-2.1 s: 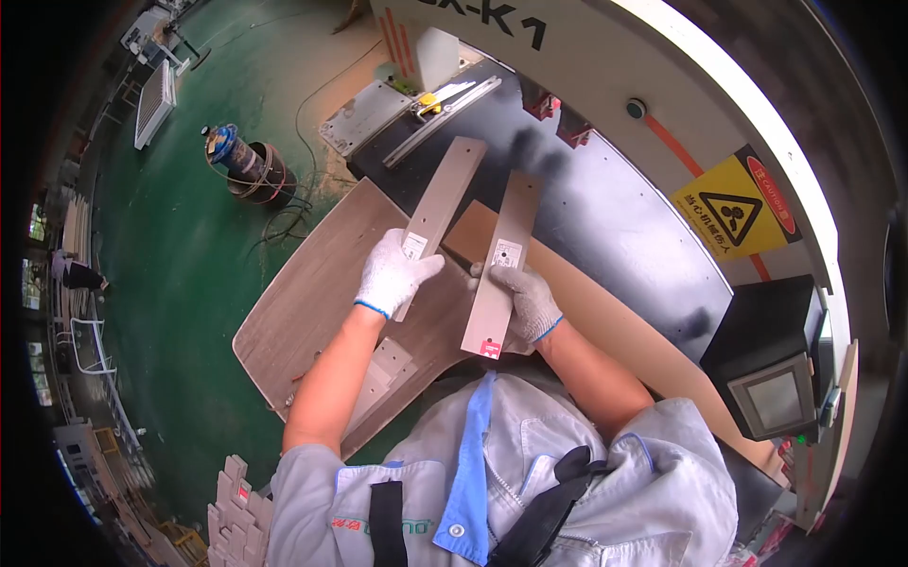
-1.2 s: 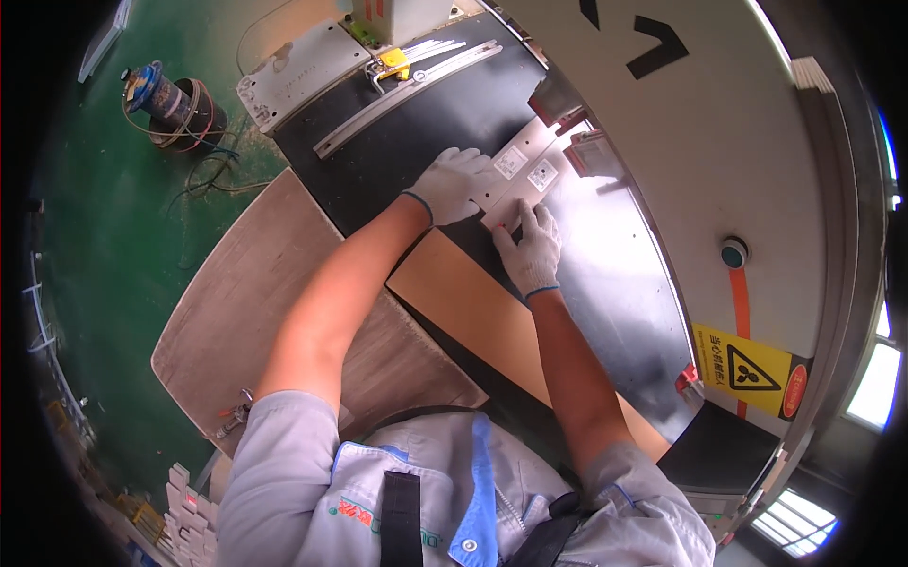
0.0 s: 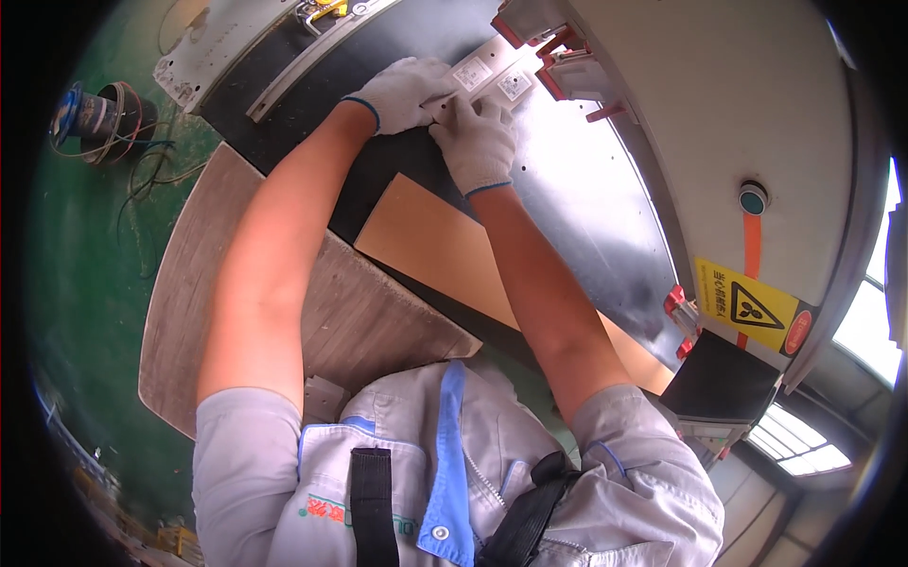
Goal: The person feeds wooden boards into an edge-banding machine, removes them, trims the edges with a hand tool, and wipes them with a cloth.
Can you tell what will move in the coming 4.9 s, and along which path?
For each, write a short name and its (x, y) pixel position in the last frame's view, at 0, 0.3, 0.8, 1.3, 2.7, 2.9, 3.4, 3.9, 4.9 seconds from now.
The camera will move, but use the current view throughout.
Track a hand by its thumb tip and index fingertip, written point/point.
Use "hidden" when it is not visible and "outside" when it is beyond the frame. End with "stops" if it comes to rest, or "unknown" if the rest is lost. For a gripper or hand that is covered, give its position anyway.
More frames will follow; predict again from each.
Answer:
short wooden board with red sticker: (508, 91) (504, 88) (498, 93) (503, 93) (490, 116) (490, 116) (490, 116) (490, 116) (496, 84)
air blow gun with long black nozzle: (230, 429) (230, 429) (230, 429) (230, 429) (188, 460) (236, 509) (371, 488) (594, 384) (570, 377)
left hand: (428, 114)/(453, 88) (423, 104)/(442, 85) (736, 186)/(717, 170) (543, 279)/(528, 251) (192, 459)/(187, 455) (250, 504)/(246, 507) (383, 461)/(384, 457) (545, 416)/(530, 386) (470, 120)/(443, 69)
right hand: (433, 131)/(461, 97) (432, 120)/(451, 102) (422, 127)/(440, 109) (429, 122)/(445, 108) (451, 317)/(457, 284) (415, 345)/(415, 310) (441, 468)/(412, 442) (562, 385)/(559, 375) (553, 387)/(552, 394)

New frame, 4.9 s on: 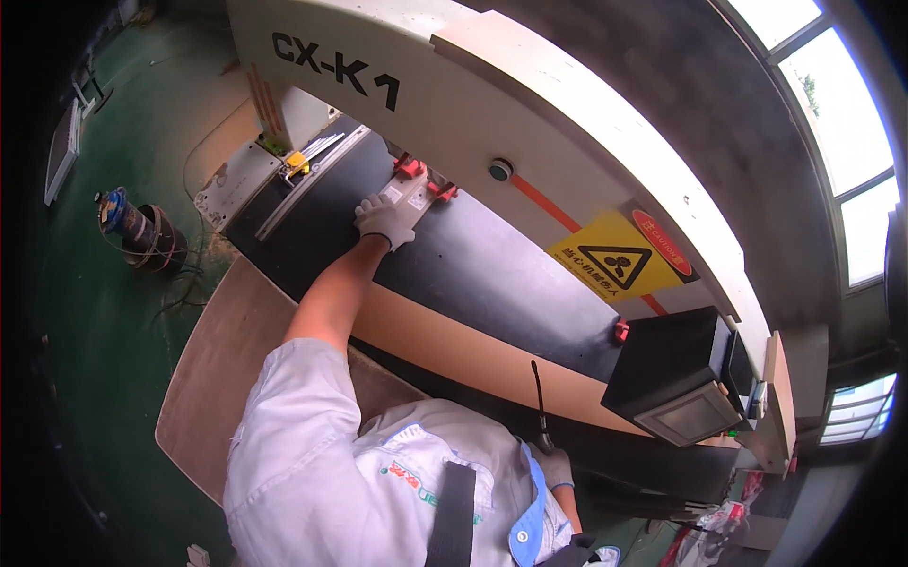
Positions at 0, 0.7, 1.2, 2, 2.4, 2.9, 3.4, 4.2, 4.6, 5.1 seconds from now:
short wooden board with white label: (394, 191) (443, 232) (436, 229) (405, 213) (419, 215) (414, 215) (409, 210) (409, 209) (407, 209) (403, 214)
short wooden board with red sticker: (414, 203) (432, 251) (413, 223) (390, 193) (394, 194) (398, 195) (389, 197) (390, 196) (389, 195) (384, 201)
air blow gun with long black nozzle: (543, 432) (529, 343) (477, 312) (430, 266) (437, 270) (451, 297) (492, 298) (491, 349) (558, 411) (553, 368)
left hand: (403, 233)/(379, 201) (386, 222)/(405, 202) (413, 286)/(409, 234) (368, 236)/(391, 219) (373, 239)/(396, 222) (376, 240)/(388, 221) (395, 251)/(387, 220) (393, 248)/(385, 221) (391, 249)/(382, 224) (371, 245)/(359, 217)
right hand: (529, 446)/(537, 458) (527, 363)/(534, 361) (482, 335)/(491, 334) (444, 296)/(451, 303) (448, 301)/(456, 309) (457, 329)/(461, 340) (488, 329)/(487, 337) (482, 366)/(492, 368) (545, 413)/(544, 430) (540, 374)/(534, 390)

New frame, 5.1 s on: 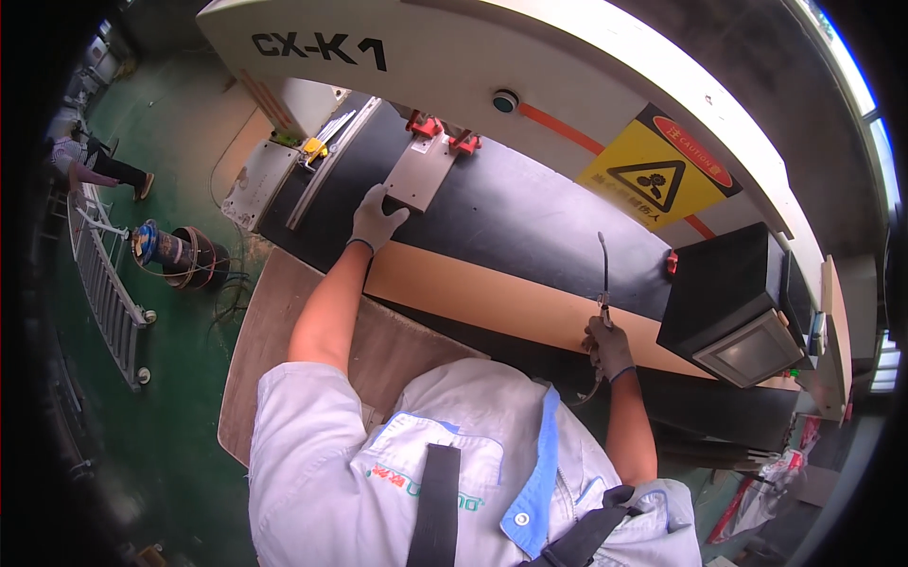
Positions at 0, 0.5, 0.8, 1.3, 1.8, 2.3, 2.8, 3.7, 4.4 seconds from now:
short wooden board with white label: (430, 174) (430, 174) (430, 174) (430, 174) (432, 172) (433, 171) (437, 166) (307, 334) (306, 386)
short wooden board with red sticker: (409, 166) (409, 166) (409, 166) (409, 166) (411, 163) (412, 163) (416, 158) (286, 319) (284, 373)
air blow gun with long black nozzle: (604, 310) (605, 302) (605, 300) (606, 300) (585, 308) (575, 318) (580, 314) (580, 302) (575, 289)
drilled wooden board with white label: hidden hidden hidden hidden hidden hidden hidden (337, 442) (327, 468)
left hand: (403, 212)/(386, 187) (405, 223)/(388, 195) (404, 222)/(387, 195) (404, 223)/(388, 195) (427, 205)/(401, 175) (427, 206)/(401, 176) (430, 204)/(401, 177) (295, 398)/(255, 345) (344, 499)/(314, 483)
right hand: (593, 318)/(590, 337) (594, 306)/(586, 325) (594, 307)/(586, 323) (594, 307)/(586, 323) (579, 313)/(580, 332) (564, 331)/(577, 343) (566, 323)/(574, 340) (569, 316)/(575, 328) (569, 297)/(575, 313)

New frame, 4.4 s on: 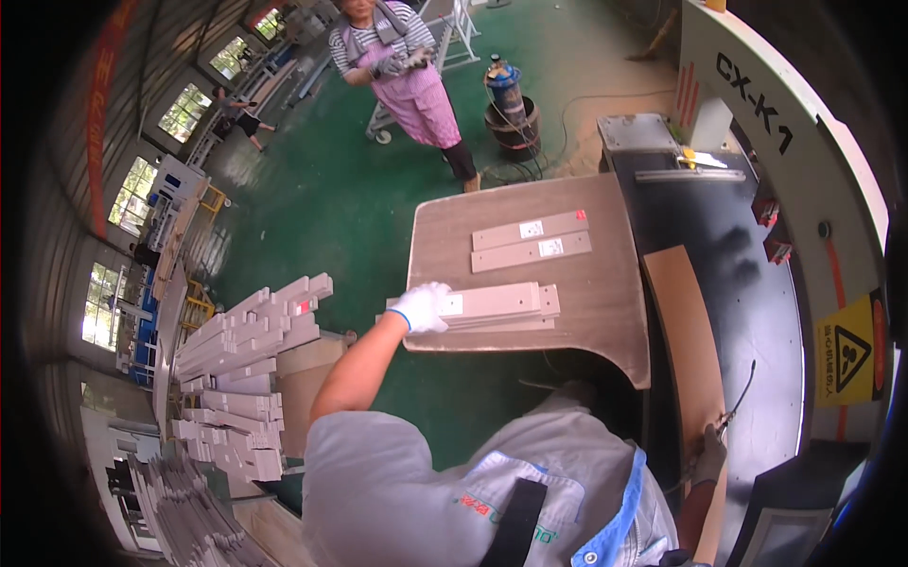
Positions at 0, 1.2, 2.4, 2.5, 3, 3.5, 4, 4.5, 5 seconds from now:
air blow gun with long black nozzle: (722, 424) (727, 429) (724, 429) (727, 427) (749, 349) (780, 295) (778, 320) (760, 373) (720, 395)
drilled wooden board with white label: (465, 302) (668, 205) (739, 242) (740, 242) (742, 240) (741, 235) (740, 238) (733, 241) (733, 241)
drilled wooden board with white label: hidden (680, 236) (746, 261) (747, 260) (748, 258) (747, 257) (745, 261) (732, 262) (732, 262)
left hand: (445, 327)/(445, 295) (659, 221)/(654, 196) (735, 270)/(736, 239) (736, 271)/(737, 238) (729, 273)/(729, 244) (729, 268)/(729, 238) (726, 273)/(727, 242) (802, 250)/(804, 245) (790, 260)/(784, 254)
right hand: (713, 424)/(702, 440) (703, 439)/(691, 450) (704, 448)/(690, 459) (708, 447)/(693, 456) (727, 382)/(723, 383) (749, 339)/(741, 347) (737, 361)/(730, 367) (717, 396)/(706, 406) (694, 398)/(690, 404)

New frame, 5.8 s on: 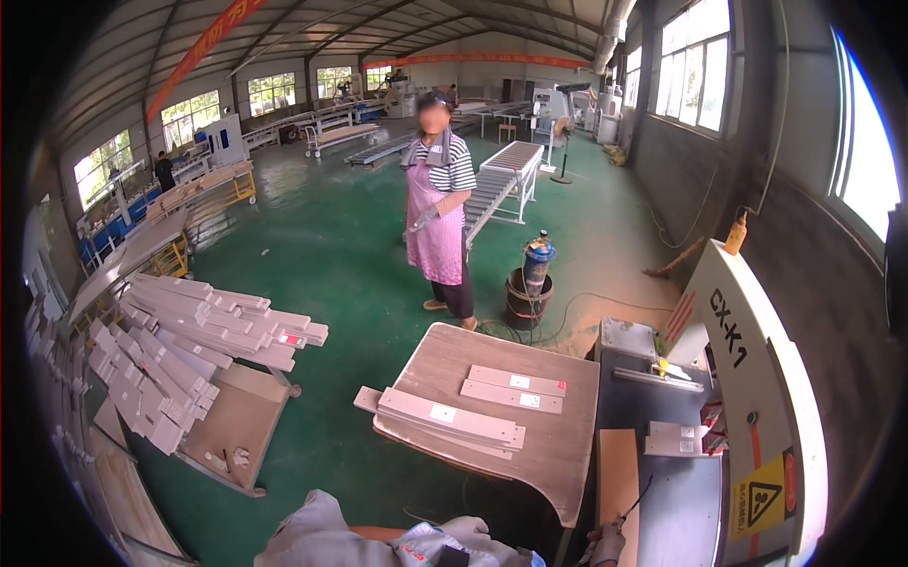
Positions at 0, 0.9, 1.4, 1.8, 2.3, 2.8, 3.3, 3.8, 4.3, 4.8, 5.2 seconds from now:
air blow gun with long black nozzle: (619, 522) (587, 552) outside outside (575, 464) (569, 419) stops
left hand: (485, 539)/(481, 536) (484, 509)/(487, 501) (489, 532)/(489, 524) (508, 534)/(509, 529) (368, 515)/(370, 508) (308, 471)/(311, 469) (283, 381)/(285, 381) (306, 318)/(308, 319) (356, 298)/(356, 301) (416, 255)/(411, 255) (560, 266)/(560, 269)
right hand: (607, 522)/(601, 525) (580, 548)/(566, 553) outside outside (550, 473)/(563, 479) (390, 404)/(398, 397) (322, 368)/(332, 368) (388, 349)/(398, 352) (459, 310)/(465, 319) (533, 309)/(536, 318) (650, 302)/(651, 310)

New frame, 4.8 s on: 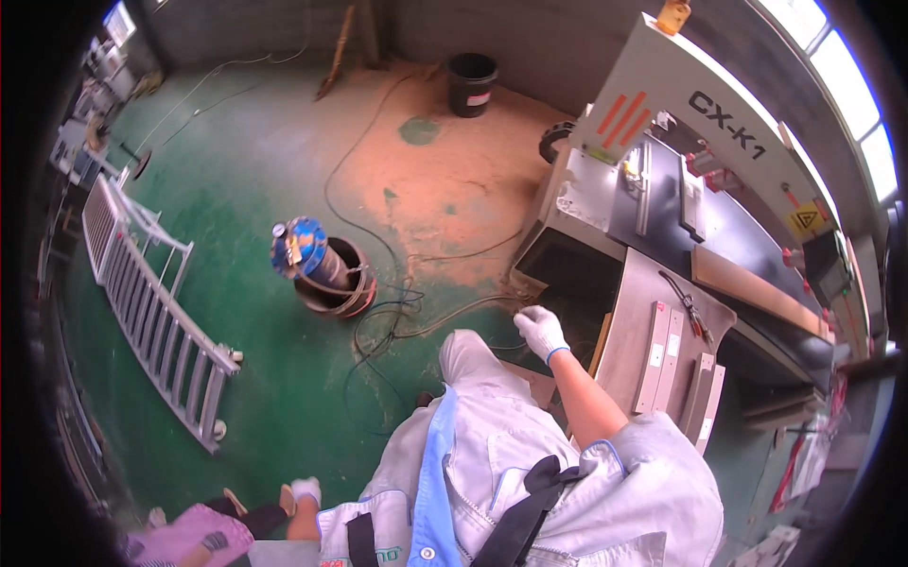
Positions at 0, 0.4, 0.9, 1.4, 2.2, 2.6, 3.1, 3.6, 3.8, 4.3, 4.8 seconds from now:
left hand: (309, 481)/(308, 487) (368, 229)/(367, 229) (350, 188)/(342, 198) (517, 37)/(513, 45) (622, 78)/(618, 92) (536, 100)/(532, 100) (524, 138)/(527, 139) (474, 230)/(477, 240) (487, 293)/(489, 302) (574, 483)/(567, 481) (604, 459)/(596, 458)
right hand: (516, 318)/(519, 314) (611, 151)/(611, 154) (691, 102)/(697, 119) (663, 91)/(677, 106) (640, 54)/(657, 88) (485, 128)/(479, 140) (369, 123)/(367, 118) (379, 201)/(378, 199) (356, 229)/(357, 225) (340, 363)/(338, 357) outside

